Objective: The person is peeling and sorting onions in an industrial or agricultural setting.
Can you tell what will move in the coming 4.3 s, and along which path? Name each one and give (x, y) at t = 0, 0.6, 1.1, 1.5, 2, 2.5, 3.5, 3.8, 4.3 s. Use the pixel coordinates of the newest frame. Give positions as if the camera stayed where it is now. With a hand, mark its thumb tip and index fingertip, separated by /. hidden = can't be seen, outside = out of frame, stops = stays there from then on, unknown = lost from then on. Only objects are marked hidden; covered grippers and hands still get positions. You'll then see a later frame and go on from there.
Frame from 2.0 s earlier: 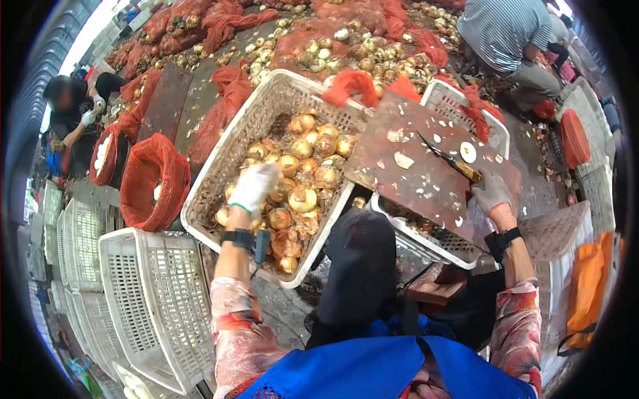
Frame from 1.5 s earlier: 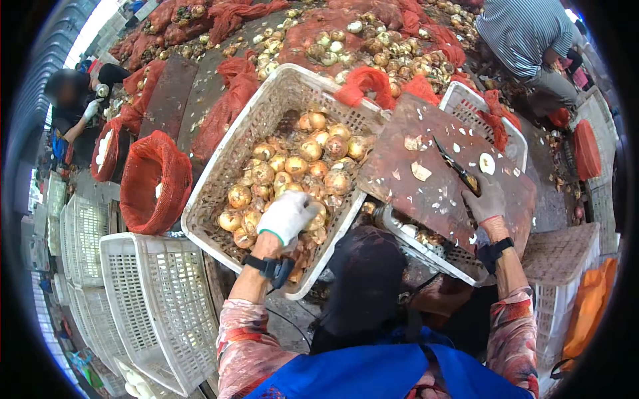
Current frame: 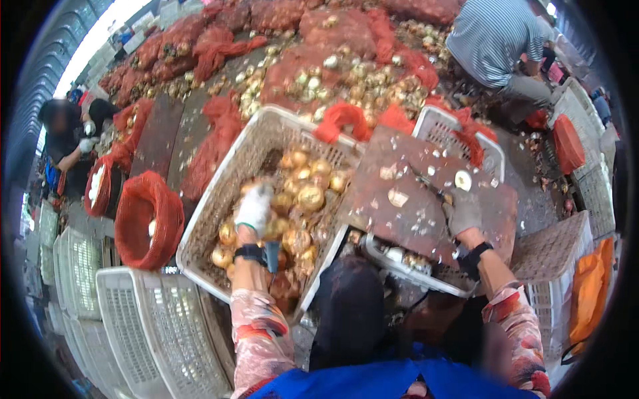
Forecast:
left hand: (270, 189)/(274, 189) (312, 209)/(310, 207) (267, 201)/(260, 190) (280, 218)/(275, 211) (305, 209)/(307, 215) (302, 228)/(300, 231) (436, 272)/(433, 262) (434, 299)/(432, 290) (423, 322)/(420, 312)
right hand: (447, 207)/(451, 198) (446, 205)/(450, 192) (449, 204)/(453, 190) (448, 204)/(452, 189) (444, 201)/(448, 188) (439, 195)/(443, 185) (410, 337)/(415, 291) (410, 361)/(390, 326) (413, 354)/(382, 316)

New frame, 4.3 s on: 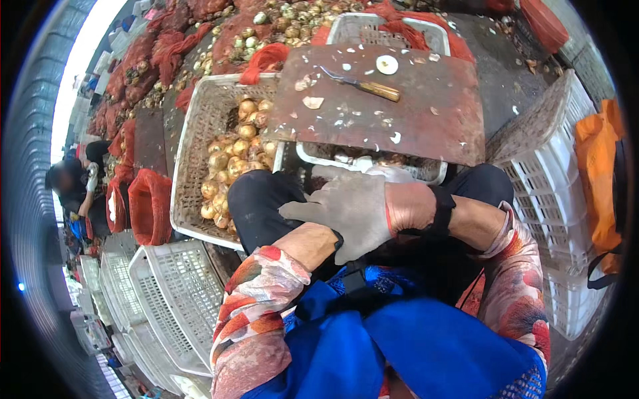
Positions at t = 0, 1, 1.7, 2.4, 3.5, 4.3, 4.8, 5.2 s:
left hand: (382, 223)/(381, 213) (393, 243)/(395, 228) (411, 245)/(424, 228) unknown
right hand: (346, 254)/(292, 207) (355, 252)/(304, 226) (350, 254)/(325, 230) (335, 233)/(326, 222) (332, 208)/(315, 196) (332, 168)/(332, 162) (321, 196)/(316, 188) (331, 214)/(323, 208)

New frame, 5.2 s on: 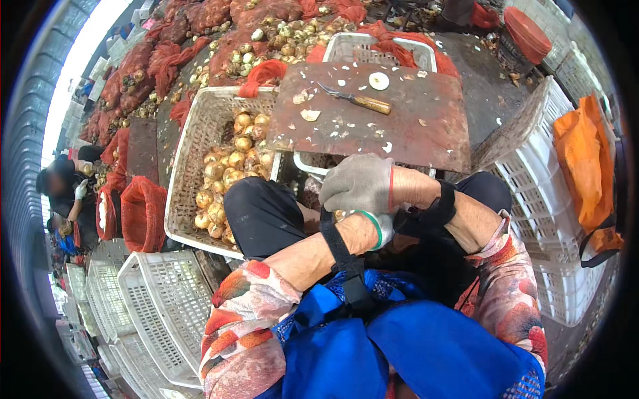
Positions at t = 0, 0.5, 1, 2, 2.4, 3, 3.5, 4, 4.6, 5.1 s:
left hand: (394, 232)/(391, 216) (392, 239)/(390, 223) (399, 244)/(395, 228) (360, 192)/(368, 186) (346, 150)/(343, 146) (350, 151)/(346, 148) (341, 135)/(342, 133) (350, 152)/(347, 149) (344, 114)/(348, 113) (218, 72)/(230, 65)
right hand: (331, 213)/(322, 210) (345, 228)/(329, 225) (347, 227)/(331, 223) (356, 158)/(344, 147) (316, 209)/(321, 183) (335, 204)/(327, 185) (339, 187)/(325, 177) (333, 192)/(327, 178) (340, 188)/(335, 175) (373, 147)/(369, 136)

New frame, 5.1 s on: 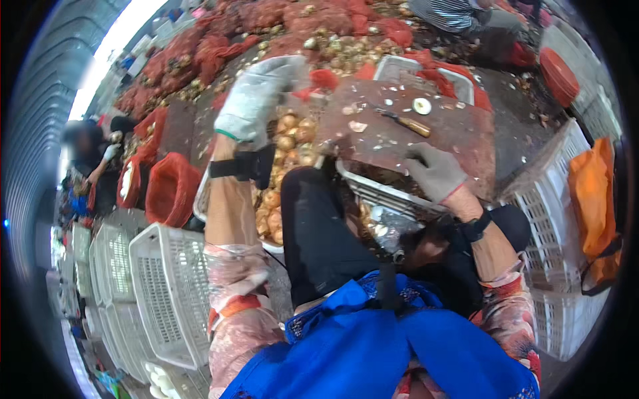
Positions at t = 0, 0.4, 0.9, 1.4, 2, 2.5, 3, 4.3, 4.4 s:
curved knife with wooden handle: (401, 121) (401, 121) (401, 121) (401, 121) (401, 121) (398, 121) (412, 150) (417, 161) (419, 164)
yellow-brown onion: hidden hidden hidden hidden hidden (324, 117) (387, 147) (389, 136) (391, 137)
left hand: (287, 69)/(296, 67) (226, 184)/(225, 184) (291, 183)/(284, 178) (310, 166)/(304, 168) (297, 160)/(299, 163) (312, 113)/(311, 118) (374, 130)/(375, 132) (394, 113)/(399, 123) (394, 114)/(399, 125)
right hand: (410, 161)/(406, 152) (416, 162)/(418, 157) (405, 161)/(410, 159) (403, 158)/(408, 161) (398, 163)/(402, 164) (407, 127)/(405, 122) (408, 156)/(411, 151) (421, 176)/(422, 165) (422, 178)/(424, 168)

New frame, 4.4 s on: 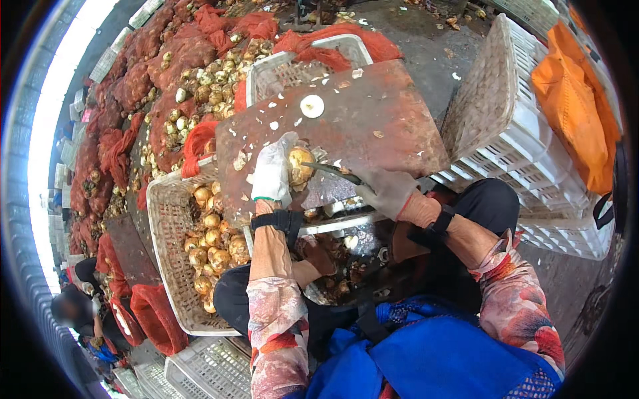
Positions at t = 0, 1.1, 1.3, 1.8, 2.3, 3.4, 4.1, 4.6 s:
curved knife with wooden handle: (347, 177) (315, 186) (313, 183) (314, 189) (304, 189) (295, 184) (299, 180) (296, 188)
yellow-brown onion: (299, 166) (280, 167) (281, 169) (272, 173) (276, 181) (264, 176) (267, 173) (269, 172)
left hand: (286, 138)/(300, 144) (270, 140)/(283, 146) (263, 141)/(277, 147) (249, 150)/(264, 149) (270, 150)/(274, 149) (244, 147)/(261, 152) (250, 153)/(262, 146) (248, 151)/(260, 148)
right hand: (359, 191)/(355, 175) (319, 198)/(316, 179) (317, 194)/(311, 177) (321, 197)/(327, 190) (313, 194)/(309, 183) (315, 191)/(310, 184) (307, 189)/(311, 182) (312, 193)/(314, 188)

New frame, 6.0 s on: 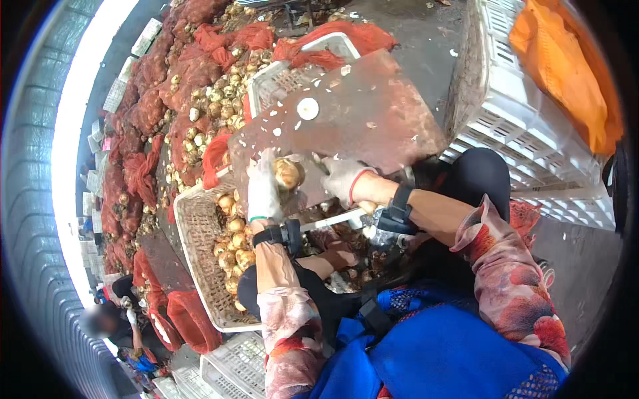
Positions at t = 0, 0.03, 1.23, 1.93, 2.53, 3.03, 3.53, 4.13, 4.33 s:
curved knife with wooden handle: (318, 162) (317, 161) (309, 165) (310, 146) (312, 134) (314, 125) (309, 146) (302, 175) (324, 148)
yellow-brown onion: (288, 175) (283, 176) (287, 169) (295, 172) (318, 173) (317, 177) (307, 179) (302, 181) (308, 179)
left hand: (265, 152)/(275, 153) (263, 155)/(274, 156) (258, 149)/(275, 147) (275, 168)/(279, 156) (300, 172)/(299, 157) (288, 150)/(310, 158) (296, 175)/(298, 165) (279, 166)/(298, 161) (276, 161)/(300, 162)
right hand: (324, 183)/(329, 178) (324, 180)/(329, 175) (312, 184)/(315, 180) (307, 170)/(313, 158) (313, 163)/(319, 156) (315, 141)/(321, 139) (321, 144)/(324, 128) (313, 182)/(317, 171) (329, 161)/(333, 153)

